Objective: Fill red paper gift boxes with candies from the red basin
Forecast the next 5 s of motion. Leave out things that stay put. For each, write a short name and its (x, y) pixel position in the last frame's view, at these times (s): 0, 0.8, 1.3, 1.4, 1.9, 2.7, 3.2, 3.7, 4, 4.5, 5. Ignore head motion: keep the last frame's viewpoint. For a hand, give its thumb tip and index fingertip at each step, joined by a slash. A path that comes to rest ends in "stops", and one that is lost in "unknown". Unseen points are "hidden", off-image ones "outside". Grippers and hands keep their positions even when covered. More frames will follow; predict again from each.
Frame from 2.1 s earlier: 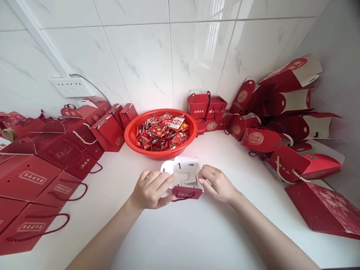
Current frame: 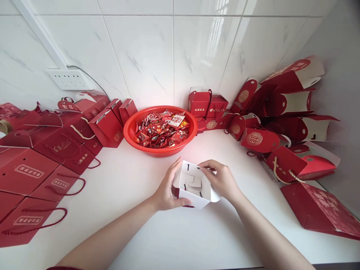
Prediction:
small red paper gift box: (194, 186) (185, 172) (182, 166) (184, 167) (184, 168) (186, 173) (186, 171) (187, 173) (186, 173) (186, 173) (188, 172)
dark red and gold wrapped candy: hidden hidden hidden hidden hidden hidden hidden hidden (176, 125) (183, 135) (189, 154)
left hand: (192, 204)/(181, 161) (184, 187)/(180, 154) (184, 180)/(178, 151) (184, 181)/(178, 152) (184, 182)/(178, 153) (185, 192)/(181, 156) (183, 190)/(178, 155) (183, 191)/(180, 155) (184, 190)/(181, 156) stops
right hand: (202, 168)/(198, 169) (184, 124)/(184, 126) (173, 141)/(174, 136) (172, 141)/(174, 138) (166, 136)/(167, 133) (165, 128)/(165, 131) (171, 150)/(167, 144) (164, 133)/(166, 133) (178, 117)/(176, 122) (184, 138)/(185, 131) (190, 160)/(187, 155)

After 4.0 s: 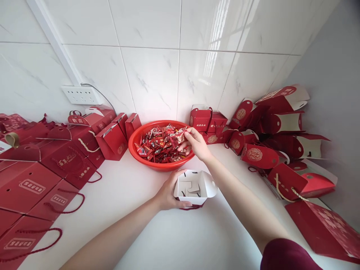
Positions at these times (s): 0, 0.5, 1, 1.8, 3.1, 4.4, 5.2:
small red paper gift box: (192, 188) (192, 189) (194, 187) (198, 195) (196, 191) stops
dark red and gold wrapped candy: (182, 140) (189, 149) (196, 169) (191, 200) (193, 197) stops
left hand: (190, 207)/(186, 170) (191, 206)/(187, 171) (193, 208)/(185, 170) (194, 218)/(189, 173) (191, 214)/(188, 172) (194, 212)/(191, 172) (194, 211)/(193, 178)
right hand: (184, 133)/(182, 137) (190, 153)/(191, 146) (198, 176)/(194, 171) (195, 193)/(193, 200) (181, 160)/(175, 159) (189, 167)/(189, 164) (190, 175)/(183, 169)

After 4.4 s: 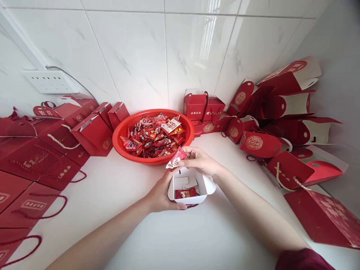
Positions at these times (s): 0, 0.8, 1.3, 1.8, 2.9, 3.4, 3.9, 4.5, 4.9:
red candy with white round label: (176, 158) (178, 164) (174, 163) (175, 165) (174, 164) (174, 162) (176, 167) (182, 185) (181, 186)
left hand: (186, 211)/(183, 168) (187, 211)/(185, 174) (187, 212)/(186, 177) (188, 210)/(185, 174) stops
right hand: (179, 164)/(179, 159) (179, 173)/(172, 166) (179, 168)/(172, 169) (179, 163)/(173, 170) (180, 162)/(170, 165) (179, 161)/(172, 165) (180, 163)/(175, 167) (187, 178)/(185, 181) (194, 187)/(196, 193)

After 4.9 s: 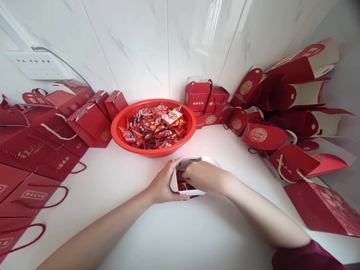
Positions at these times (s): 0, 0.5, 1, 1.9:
right hand: (195, 178)/(196, 184) (195, 180)/(197, 185) (180, 135)/(179, 142) (173, 136)/(168, 132)

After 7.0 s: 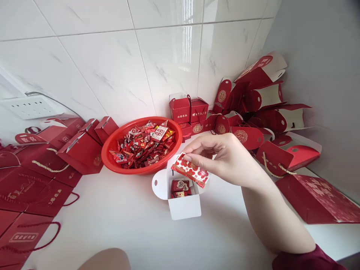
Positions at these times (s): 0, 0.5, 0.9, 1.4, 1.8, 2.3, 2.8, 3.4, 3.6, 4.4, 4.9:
small red paper gift box: (182, 192) (182, 192) (182, 192) (182, 192) (182, 192) (182, 192) (184, 200) (181, 195) (184, 194) (188, 191) (181, 190)
red and white patterned candy packet: (190, 170) (188, 167) (186, 167) (178, 157) (172, 150) (179, 172) (180, 176) hidden hidden (191, 189) hidden
right hand: (188, 158)/(182, 158) (186, 156)/(179, 157) (184, 155)/(182, 158) (178, 146)/(183, 157) (179, 151)/(183, 155) (188, 168)/(188, 171) (193, 176)/(187, 177) unknown

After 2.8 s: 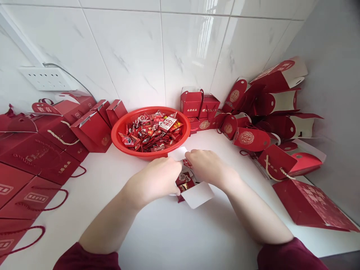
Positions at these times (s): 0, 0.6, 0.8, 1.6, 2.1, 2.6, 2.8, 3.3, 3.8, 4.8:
small red paper gift box: (188, 184) (188, 178) (190, 177) (192, 177) (186, 175) (185, 179) (188, 179) (188, 182) (184, 182) (177, 177)
red and white patterned candy packet: (186, 163) hidden hidden (194, 177) hidden hidden hidden hidden hidden hidden
left hand: (177, 190)/(177, 182) (173, 183)/(173, 184) (179, 184)/(181, 182) (176, 182)/(170, 155) (179, 196)/(183, 176) (175, 189)/(182, 178) (179, 192)/(186, 179) (177, 192)/(182, 183) (176, 188)/(182, 171) (175, 187)/(188, 174)

